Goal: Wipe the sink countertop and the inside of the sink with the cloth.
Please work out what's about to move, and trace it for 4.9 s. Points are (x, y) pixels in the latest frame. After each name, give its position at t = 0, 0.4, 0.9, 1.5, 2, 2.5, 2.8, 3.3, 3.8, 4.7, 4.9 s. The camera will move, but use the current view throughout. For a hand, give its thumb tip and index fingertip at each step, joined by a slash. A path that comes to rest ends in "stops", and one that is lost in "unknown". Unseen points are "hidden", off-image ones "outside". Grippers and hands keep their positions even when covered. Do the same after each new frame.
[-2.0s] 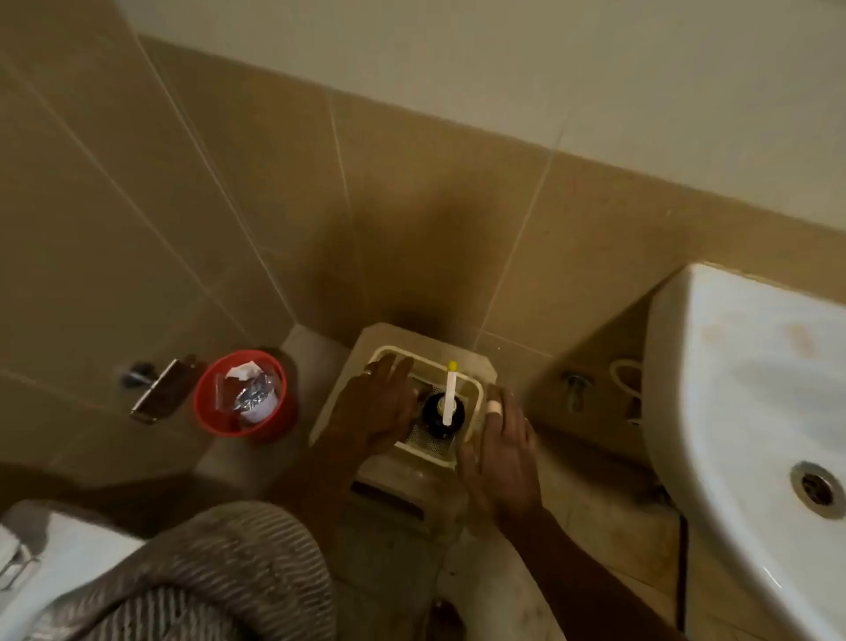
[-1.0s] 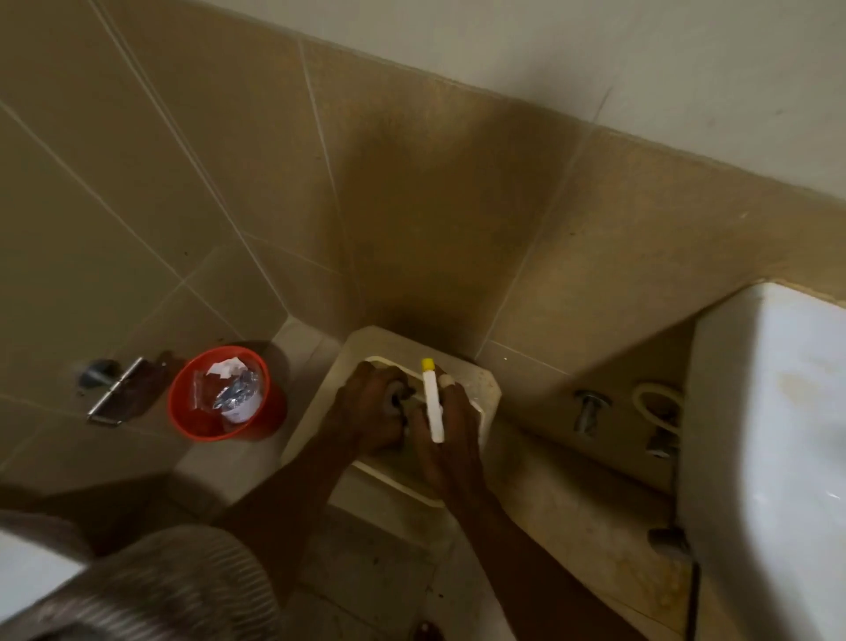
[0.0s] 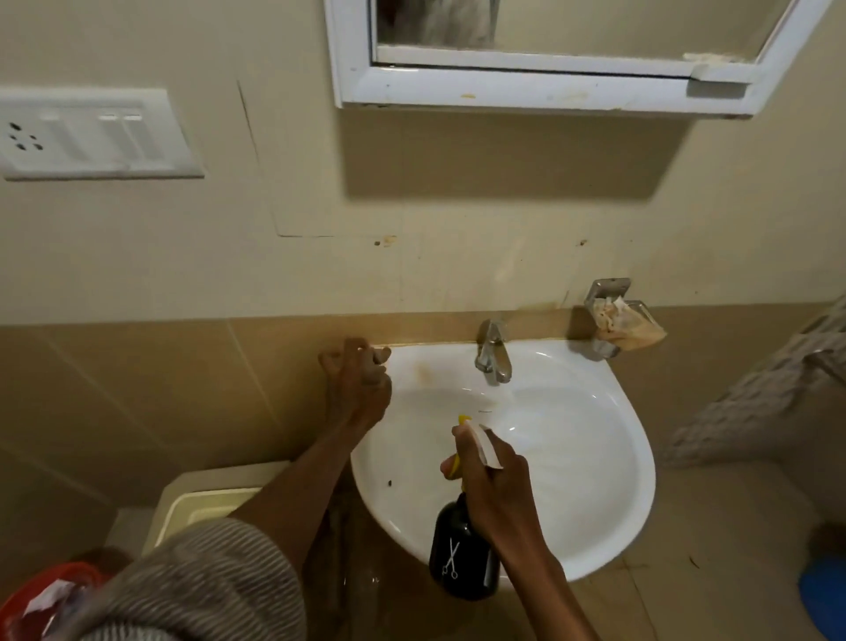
black spray bottle with yellow trigger: (465, 531) (509, 500) (529, 480) (483, 459) (487, 474) (528, 462) (552, 450) (527, 450) (523, 444) (507, 448) (506, 483)
brown cloth: (360, 362) (385, 373) (466, 364) (376, 385) (397, 481) (509, 542) (424, 366) (463, 355) (476, 408) (322, 440) (332, 411)
left hand: (375, 381)/(372, 354) (388, 393)/(387, 366) (453, 392)/(473, 358) (376, 422)/(376, 378) (400, 520)/(404, 473) (513, 550)/(508, 524) (430, 372)/(432, 365) (464, 381)/(468, 351) (468, 422)/(477, 403) (330, 437)/(322, 439) (350, 414)/(340, 402)
right hand: (467, 428)/(448, 449) (494, 412)/(483, 433) (506, 402)/(497, 404) (468, 380)/(461, 376) (482, 387)/(465, 386) (537, 370)/(513, 379) (567, 362)/(535, 376) (526, 372)/(509, 377) (541, 364)/(508, 377) (511, 367)/(489, 376) (480, 404)/(464, 418)

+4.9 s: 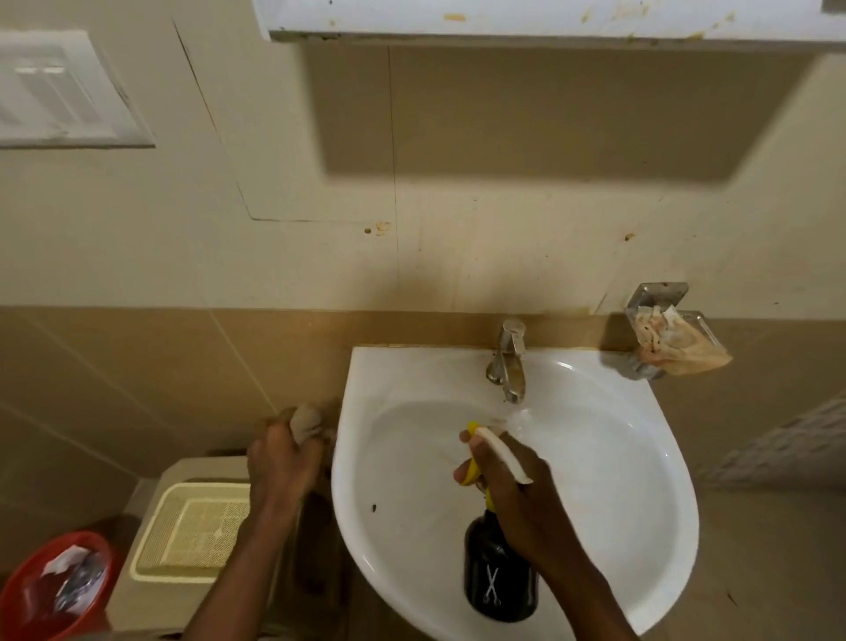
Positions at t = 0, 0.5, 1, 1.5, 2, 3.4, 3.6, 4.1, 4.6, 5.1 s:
black spray bottle with yellow trigger: (498, 545) (498, 606) (520, 638) outside outside outside outside (696, 640) (718, 609) outside
brown cloth: (307, 426) (408, 463) (426, 443) (395, 499) outside outside (564, 558) (503, 583) (531, 542) (581, 571)
left hand: (330, 428)/(322, 413) (388, 502)/(404, 461) (426, 478)/(429, 449) (396, 514)/(396, 499) (476, 627)/(475, 640) outside (548, 557)/(563, 547) (499, 594)/(506, 601) (515, 531)/(532, 527) (598, 596)/(582, 583)
right hand: (475, 438)/(456, 452) (476, 494)/(465, 515) (507, 520)/(498, 540) (529, 517)/(509, 532) (630, 503)/(595, 515) (736, 508)/(682, 507) (777, 509)/(712, 518) (712, 499)/(664, 499) (748, 486)/(690, 500) (830, 529)/(764, 546)

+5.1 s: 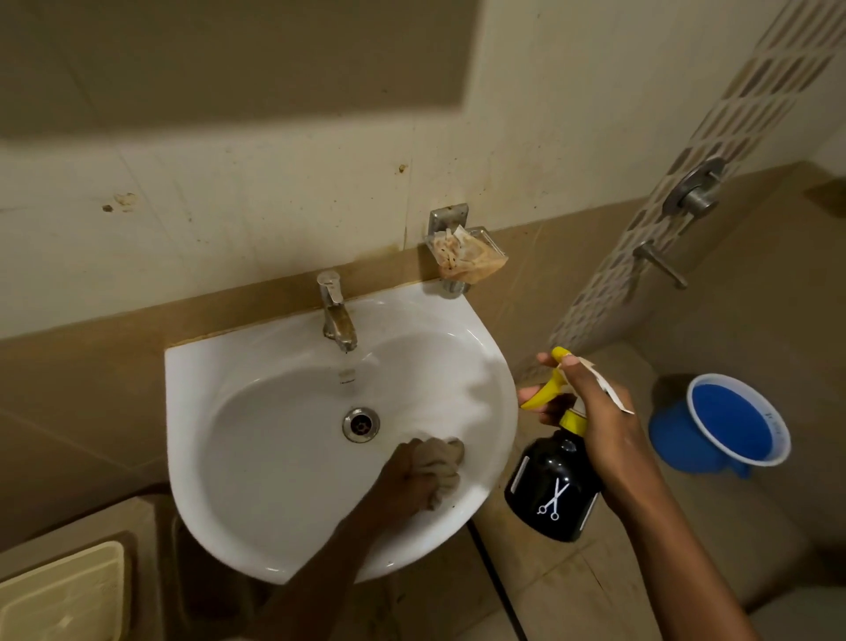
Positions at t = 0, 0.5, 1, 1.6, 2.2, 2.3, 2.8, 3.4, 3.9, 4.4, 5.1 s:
black spray bottle with yellow trigger: (558, 467) (516, 482) (535, 513) (563, 516) (522, 560) (540, 568) (583, 574) (563, 571) (532, 543) (626, 500) (550, 441)
brown cloth: (438, 468) (470, 536) (387, 414) (482, 537) (404, 416) (411, 404) (491, 458) (217, 592) (397, 480) (530, 391) (387, 310)
left hand: (452, 481)/(441, 478) (464, 512)/(466, 496) (399, 438)/(394, 407) (472, 533)/(492, 515) (420, 433)/(409, 416) (430, 420)/(412, 402) (472, 473)/(486, 452) outside/(247, 594) (419, 505)/(428, 494) (544, 399)/(528, 374) (399, 332)/(378, 304)
right hand: (565, 360)/(532, 389) (516, 375)/(488, 388) (522, 411)/(502, 416) (554, 404)/(523, 421) (515, 451)/(501, 487) (535, 454)/(519, 494) (584, 455)/(555, 467) (561, 449)/(528, 463) (539, 428)/(513, 434) (644, 403)/(613, 410) (548, 358)/(515, 362)

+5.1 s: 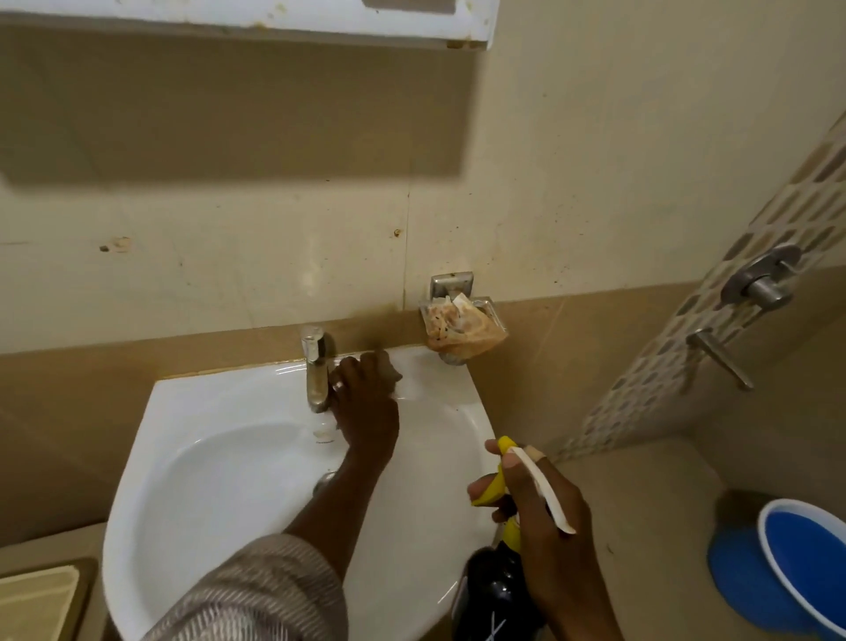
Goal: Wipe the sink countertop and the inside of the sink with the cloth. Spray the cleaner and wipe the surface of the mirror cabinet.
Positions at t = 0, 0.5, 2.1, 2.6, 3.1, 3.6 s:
black spray bottle with yellow trigger: (504, 579) (527, 592) (473, 575) (45, 617) hidden hidden
brown cloth: (378, 371) (442, 388) (376, 558) outside hidden hidden
left hand: (387, 397)/(369, 365) (459, 405)/(448, 371) (366, 535)/(368, 556) outside unknown
right hand: (515, 467)/(483, 462) (546, 473)/(506, 498) (500, 457)/(466, 477) unknown

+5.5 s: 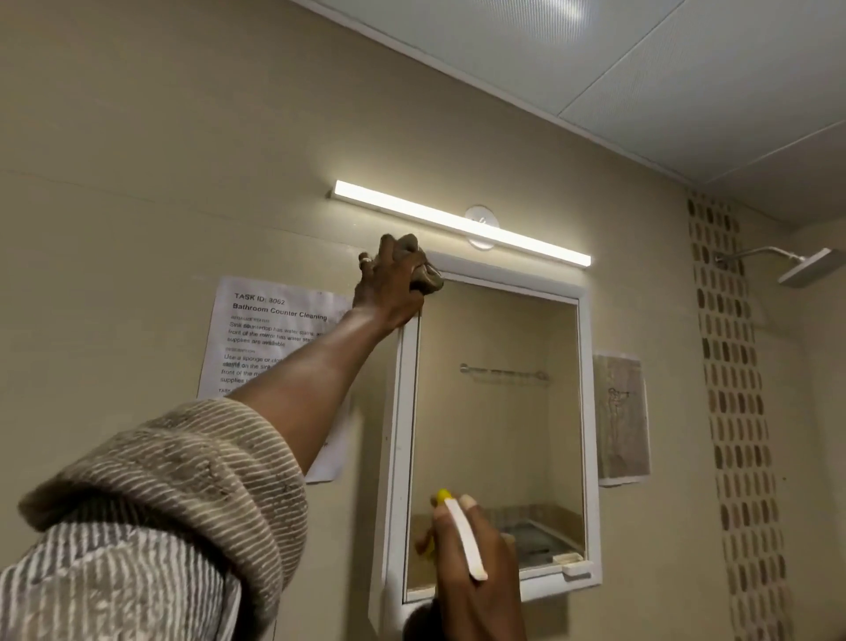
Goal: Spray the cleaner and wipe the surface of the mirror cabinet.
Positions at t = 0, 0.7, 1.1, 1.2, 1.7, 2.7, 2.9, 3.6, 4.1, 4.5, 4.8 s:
black spray bottle with yellow trigger: hidden (456, 521) (451, 549) (454, 558) (477, 600) (473, 349) (492, 353) (609, 367) (645, 380) (665, 387) (671, 418)
brown cloth: hidden (405, 417) (397, 519) (391, 556) outside (423, 225) (440, 253) (504, 272) (567, 287) (597, 318) (597, 371)

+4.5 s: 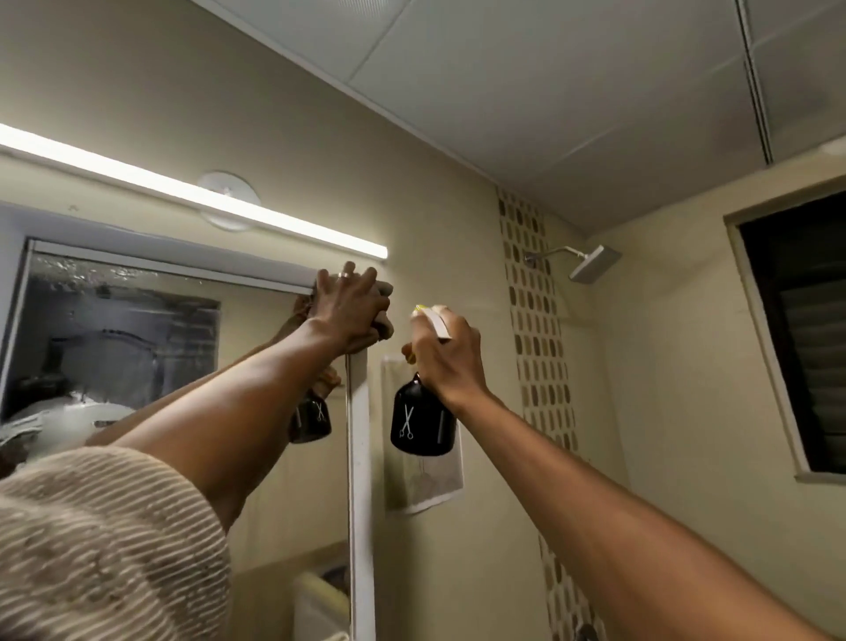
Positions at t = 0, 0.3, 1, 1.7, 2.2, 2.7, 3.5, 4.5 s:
black spray bottle with yellow trigger: (424, 398) (430, 437) (465, 559) (473, 631) outside outside outside outside
brown cloth: (370, 315) (371, 382) (357, 539) outside outside outside outside outside
left hand: (372, 331)/(374, 310) (381, 405)/(386, 376) (389, 573)/(393, 524) outside outside outside outside outside
right hand: (417, 313)/(413, 338) (419, 349)/(413, 371) (447, 450)/(442, 481) (447, 506)/(442, 543) outside outside outside outside

